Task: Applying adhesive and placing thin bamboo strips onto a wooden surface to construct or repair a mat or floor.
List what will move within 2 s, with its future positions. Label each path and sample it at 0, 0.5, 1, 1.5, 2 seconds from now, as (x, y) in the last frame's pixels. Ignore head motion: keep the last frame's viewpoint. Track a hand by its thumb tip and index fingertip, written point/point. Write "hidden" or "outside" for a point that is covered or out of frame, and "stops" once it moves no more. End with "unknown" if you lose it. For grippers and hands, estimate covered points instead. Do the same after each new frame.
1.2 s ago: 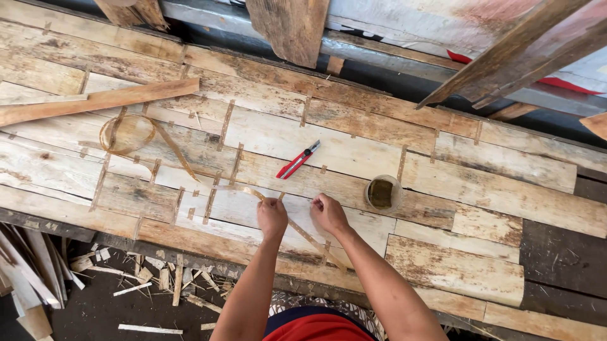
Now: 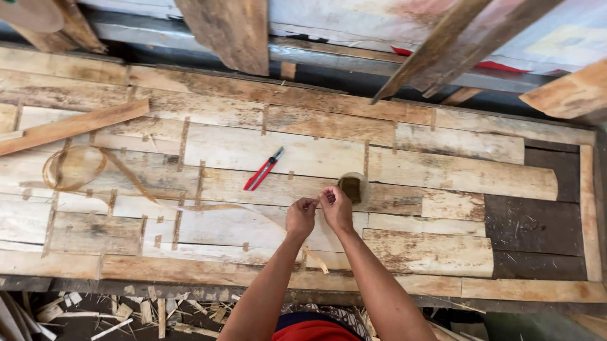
short piece of brown tape: (318, 200) (352, 196) (349, 195) (265, 211) (253, 211)
left hand: (315, 202)/(314, 203) (348, 197)/(342, 192) (352, 196)/(344, 191) (266, 215)/(264, 217) (252, 214)/(249, 217)
right hand: (320, 194)/(323, 193) (355, 192)/(371, 182) (349, 192)/(370, 182) (298, 201)/(301, 195) (259, 236)/(257, 236)

